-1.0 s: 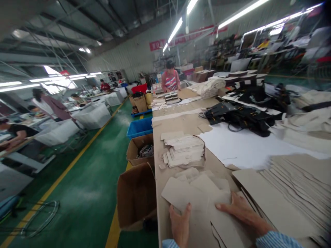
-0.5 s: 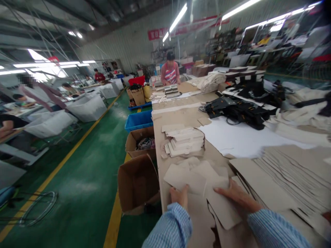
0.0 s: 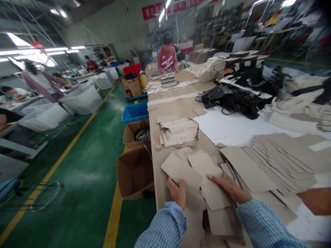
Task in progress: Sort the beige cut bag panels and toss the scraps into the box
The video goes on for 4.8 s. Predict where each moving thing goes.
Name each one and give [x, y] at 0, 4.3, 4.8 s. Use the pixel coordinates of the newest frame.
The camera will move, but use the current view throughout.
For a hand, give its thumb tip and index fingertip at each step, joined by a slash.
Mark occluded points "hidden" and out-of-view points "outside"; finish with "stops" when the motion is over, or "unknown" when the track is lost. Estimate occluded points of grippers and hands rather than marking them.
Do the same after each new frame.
bunch of beige cut panels: [198, 186] [185, 144] [187, 144]
left hand: [180, 182]/[172, 176] [150, 127]/[148, 112] [152, 125]/[147, 113]

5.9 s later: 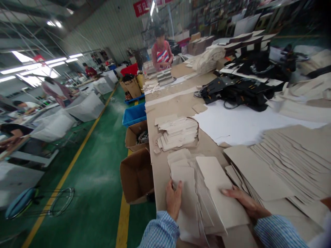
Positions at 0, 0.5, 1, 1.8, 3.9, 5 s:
bunch of beige cut panels: [203, 196] [196, 187] [199, 192] [197, 186] [119, 193] [143, 176]
left hand: [179, 182]/[172, 180] [183, 179]/[170, 170] [193, 188]/[177, 173] [183, 176]/[177, 172] [103, 184]/[107, 178] unknown
right hand: [222, 190]/[215, 186] [207, 179]/[201, 182] [212, 186]/[208, 194] [204, 172]/[203, 173] [119, 177]/[129, 174] [122, 170]/[127, 170]

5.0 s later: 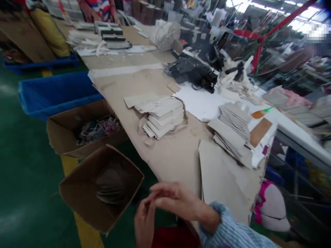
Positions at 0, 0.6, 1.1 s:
thin bunch of beige panels: [225, 183] [286, 178] [294, 173]
right hand: [158, 202]/[152, 194] [264, 165]/[264, 162] [260, 166]/[255, 168]

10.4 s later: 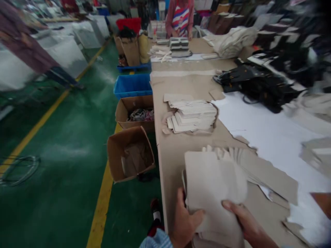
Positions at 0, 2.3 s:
thick stack of beige panels: [213, 196] [127, 146]
left hand: [205, 213]/[192, 191] [125, 168]/[121, 166]
right hand: [226, 202]/[216, 210] [131, 175]/[134, 167]

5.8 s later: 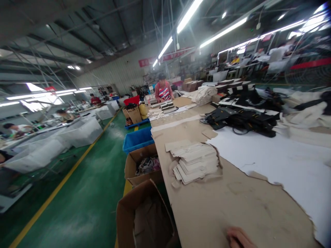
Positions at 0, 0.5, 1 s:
left hand: [156, 213]/[154, 209] [168, 165]/[166, 162] [173, 140]/[171, 138]

